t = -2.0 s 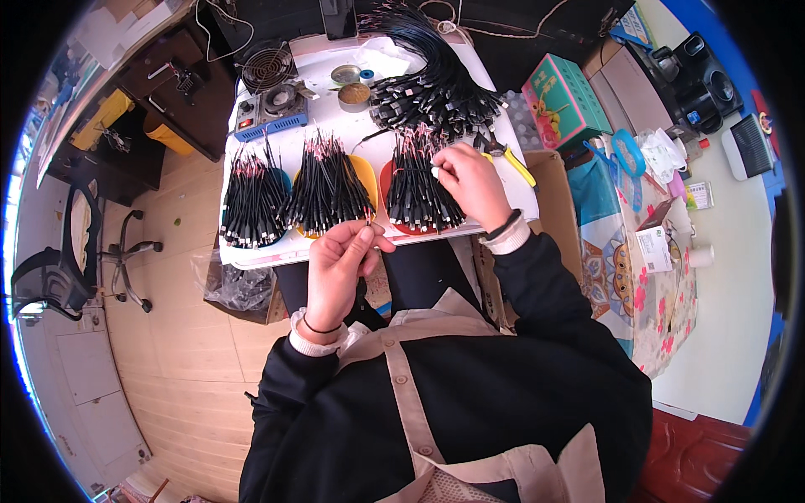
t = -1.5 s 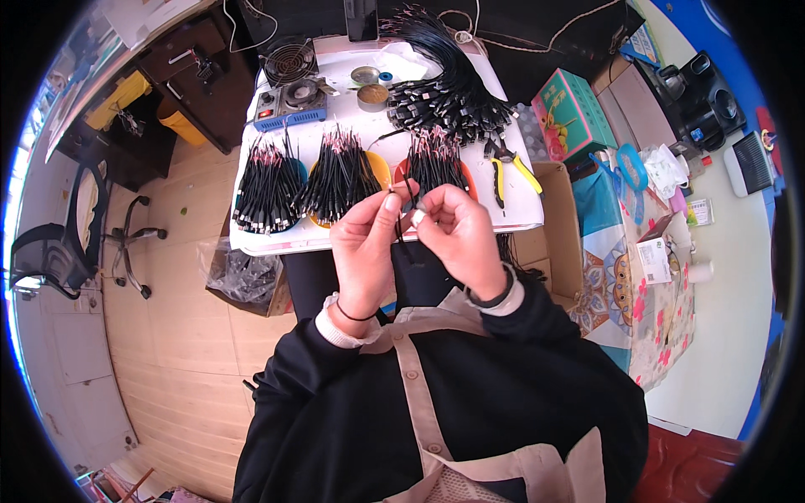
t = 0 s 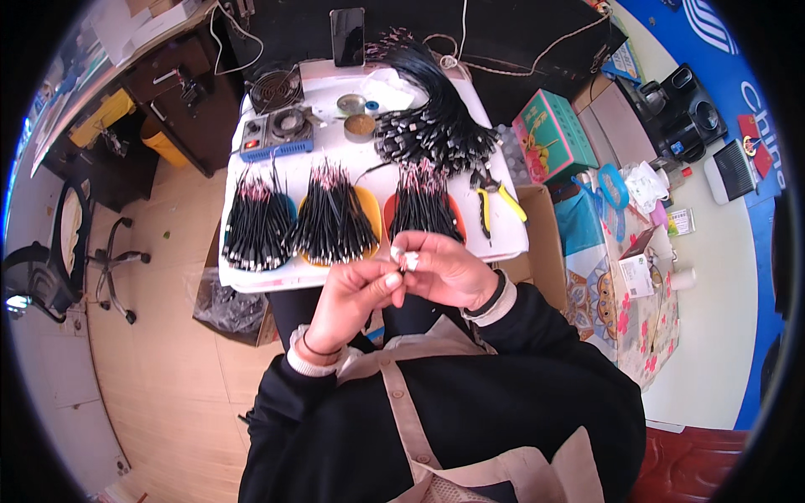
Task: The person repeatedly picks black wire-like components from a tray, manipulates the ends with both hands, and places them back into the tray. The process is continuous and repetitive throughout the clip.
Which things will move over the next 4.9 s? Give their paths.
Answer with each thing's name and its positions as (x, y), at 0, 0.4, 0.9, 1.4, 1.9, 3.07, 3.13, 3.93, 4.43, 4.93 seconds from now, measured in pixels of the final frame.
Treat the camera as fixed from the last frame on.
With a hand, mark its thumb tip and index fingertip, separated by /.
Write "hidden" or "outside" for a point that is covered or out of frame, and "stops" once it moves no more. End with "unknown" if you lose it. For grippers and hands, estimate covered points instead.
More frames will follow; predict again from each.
bunch of short black cables: (401, 273) (384, 247) (334, 225) (328, 232) (360, 202) (390, 323) (390, 323) (404, 283) (414, 300) (412, 296)
long black USB cable: hidden hidden (432, 91) (407, 101) (372, 211) (396, 267) (396, 267) (407, 279) (417, 297) (414, 293)
left hand: (395, 276)/(407, 282) (385, 251)/(393, 260) (337, 234)/(349, 240) (327, 235)/(340, 243) (356, 165)/(376, 172) (391, 274)/(407, 272) (391, 274)/(407, 272) (401, 286)/(414, 280) (409, 300)/(421, 304) (407, 299)/(420, 297)
right hand: (411, 256)/(399, 252) (440, 96)/(437, 95) (445, 91)/(437, 91) (442, 93)/(434, 91) (402, 348)/(402, 342) (414, 257)/(406, 247) (416, 259)/(406, 250) (428, 271)/(417, 260) (431, 284)/(415, 269) (420, 279)/(405, 269)

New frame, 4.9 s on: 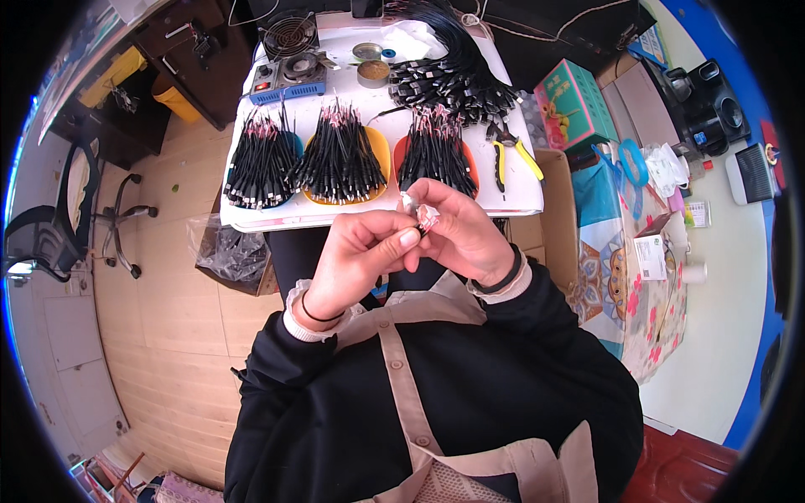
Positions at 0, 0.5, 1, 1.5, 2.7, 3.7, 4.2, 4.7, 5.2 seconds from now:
bunch of short black cables: (416, 234) (407, 232) (399, 230) (355, 302) (417, 254) (381, 310) (384, 311) (393, 284) (419, 288)
long black USB cable: (419, 231) (409, 230) (387, 267) (364, 306) (420, 254) (384, 315) (385, 315) (400, 285) (396, 305)
left hand: (410, 237)/(425, 236) (404, 237)/(418, 237) (399, 232)/(408, 241) (394, 257)/(404, 269) (402, 274)/(409, 251) (390, 281)/(400, 278) (408, 294)/(416, 293) (407, 287)/(415, 284) (410, 284)/(418, 282)
right hand: (426, 214)/(410, 206) (417, 216)/(419, 191) (405, 218)/(424, 211) (442, 263)/(433, 234) (439, 257)/(438, 247) (448, 254)/(447, 236) (432, 296)/(431, 287) (436, 278)/(434, 264) (438, 282)/(427, 286)

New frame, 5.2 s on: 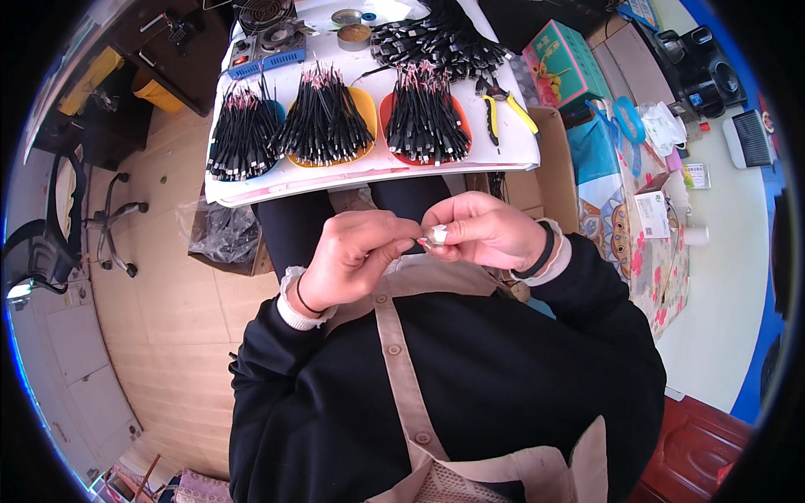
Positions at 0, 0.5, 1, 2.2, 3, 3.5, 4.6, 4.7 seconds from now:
bunch of short black cables: (415, 244) (387, 282) (380, 230) hidden (258, 314) (253, 329) (577, 168) (624, 176)
long black USB cable: (391, 263) (388, 286) (388, 228) (321, 182) (331, 165) (322, 181) (599, 144) (643, 165)
left hand: (405, 241)/(413, 238) (407, 247)/(422, 244) (396, 230)/(404, 223) (344, 38)/(345, 38) (293, 31)/(292, 26) (262, 45)/(261, 43) (411, 86)/(412, 60) (392, 82)/(395, 60)
right hand: (435, 235)/(423, 241) (431, 248)/(428, 238) (427, 226)/(421, 204) (430, 190)/(417, 179) (419, 198)/(407, 189) (408, 206)/(396, 197) (566, 175)/(547, 169) (621, 184)/(597, 174)

